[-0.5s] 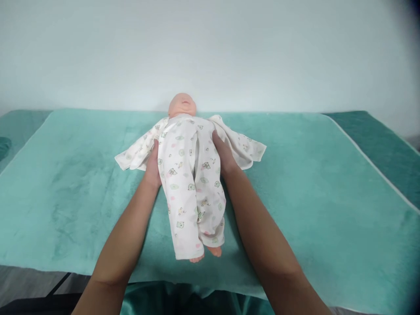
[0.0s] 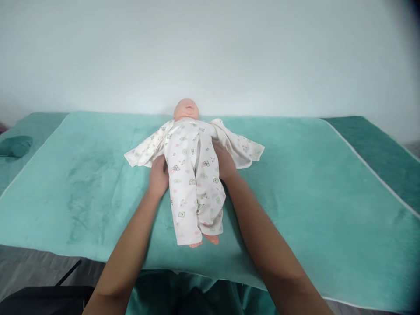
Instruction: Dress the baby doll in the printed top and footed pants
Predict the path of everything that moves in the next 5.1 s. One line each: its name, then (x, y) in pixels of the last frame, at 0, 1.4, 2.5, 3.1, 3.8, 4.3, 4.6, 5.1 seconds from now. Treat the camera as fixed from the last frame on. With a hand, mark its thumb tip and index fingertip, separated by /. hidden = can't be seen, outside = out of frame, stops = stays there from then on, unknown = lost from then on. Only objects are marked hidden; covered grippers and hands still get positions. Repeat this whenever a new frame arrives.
baby doll: (190, 147) (185, 154) (187, 163) stops
white printed baby top: (190, 132) (188, 142) (188, 146) (181, 152) (183, 155) (182, 155) (182, 156) (185, 153)
white printed baby pants: (195, 183) (186, 195) (188, 209) stops
left hand: (172, 162)/(174, 154) (174, 176)/(175, 172) (148, 168)/(147, 159) (143, 165)/(145, 164) (142, 166)/(142, 164) (148, 171)/(150, 169) (154, 174)/(156, 172) (197, 178)/(200, 180)
right hand: (206, 153)/(201, 148) (196, 186)/(191, 181) (227, 159)/(235, 159) (183, 161)/(185, 163) (168, 142)/(174, 140) (169, 130)/(167, 126) (168, 133)/(163, 136) (199, 129)/(190, 128)

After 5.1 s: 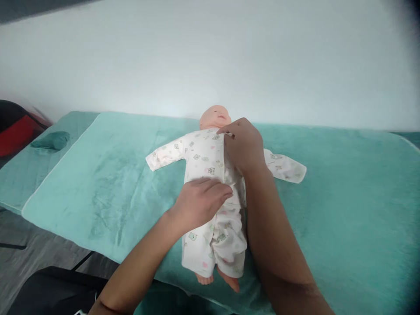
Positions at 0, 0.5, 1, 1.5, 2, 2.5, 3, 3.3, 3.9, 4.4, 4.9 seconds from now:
left hand: (226, 193)/(228, 195) (207, 133)/(210, 138) (213, 127)/(216, 130) (218, 128)/(220, 132) (214, 129)/(216, 130) (213, 131)/(217, 128) (209, 132)/(219, 130) (209, 131)/(218, 129) (208, 150)/(214, 149) (214, 146)/(215, 147) (215, 148)/(218, 145)
right hand: (229, 135)/(218, 134) (220, 139)/(224, 139) (226, 128)/(224, 131) (223, 132)/(220, 132) (216, 136)/(212, 136) (220, 135)/(220, 130) (226, 132)/(222, 128) (229, 134)/(220, 133) (214, 156)/(226, 157) (224, 147)/(224, 151) (223, 147)/(221, 145)

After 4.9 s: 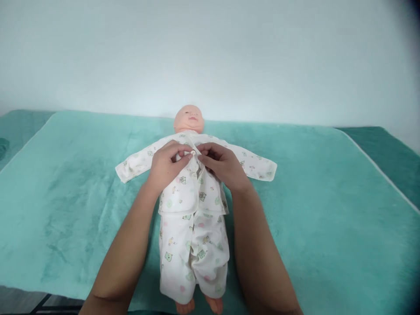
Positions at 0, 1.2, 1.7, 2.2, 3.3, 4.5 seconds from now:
left hand: (190, 156)/(193, 152) (191, 154)/(192, 152) (190, 153)/(194, 148) (182, 153)/(192, 152) (181, 152)/(190, 157) (191, 175)/(189, 177)
right hand: (198, 156)/(195, 152) (197, 155)/(196, 153) (196, 154)/(195, 152) (196, 156)/(195, 152) (196, 152)/(198, 153) (190, 171)/(201, 177)

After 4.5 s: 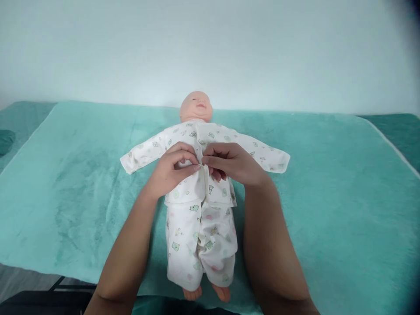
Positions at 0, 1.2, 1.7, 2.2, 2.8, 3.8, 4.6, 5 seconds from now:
left hand: (199, 166)/(197, 168) (201, 164)/(198, 166) (201, 164)/(197, 167) (200, 164)/(199, 168) (196, 166)/(198, 168) (177, 161)/(185, 163) (161, 208)/(165, 208) (137, 172)/(124, 156)
right hand: (199, 160)/(210, 168) (202, 161)/(210, 166) (201, 163)/(206, 168) (200, 171)/(202, 164) (201, 170)/(201, 162) (203, 159)/(206, 162) (228, 213)/(222, 210) (268, 170)/(275, 161)

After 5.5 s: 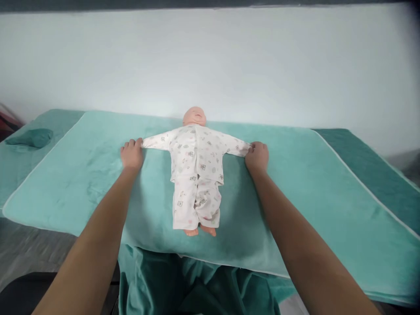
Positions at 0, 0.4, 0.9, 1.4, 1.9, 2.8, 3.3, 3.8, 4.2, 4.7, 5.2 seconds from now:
white printed baby pants: (196, 204) (196, 204) (196, 204) (196, 204) (196, 204) (203, 212) (198, 209) (197, 208) (199, 210) stops
left hand: (138, 148)/(141, 141) (133, 151)/(135, 142) (147, 153)/(140, 144) (140, 151)/(135, 145) (132, 160)/(133, 150) (133, 158)/(135, 152) (133, 159)/(135, 152) (134, 158)/(136, 153) (134, 158)/(136, 154) (133, 159)/(133, 148) (135, 159)/(140, 151)
right hand: (251, 150)/(249, 146) (251, 155)/(248, 151) (245, 159)/(249, 153) (243, 160)/(249, 152) (230, 199)/(230, 184) (234, 249)/(232, 248) (216, 244)/(213, 231) (200, 237)/(197, 240) (198, 242)/(192, 245) (202, 245)/(194, 234) (178, 180)/(182, 161)

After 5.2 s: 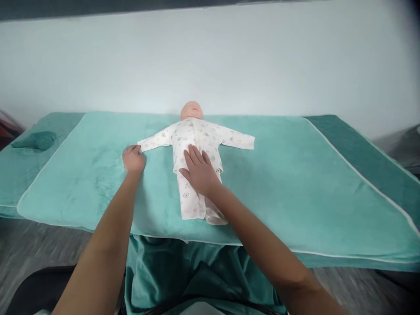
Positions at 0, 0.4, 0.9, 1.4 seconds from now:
baby doll: (196, 151) (196, 151) (200, 149) (200, 143)
white printed baby pants: (201, 194) (201, 194) (206, 193) (204, 184)
left hand: (138, 153)/(142, 147) (137, 153)/(141, 146) (178, 151)/(176, 146) (181, 146)/(178, 138)
right hand: (180, 168)/(182, 151) (220, 146)/(222, 143) (217, 147)/(215, 149) (214, 146)/(209, 140)

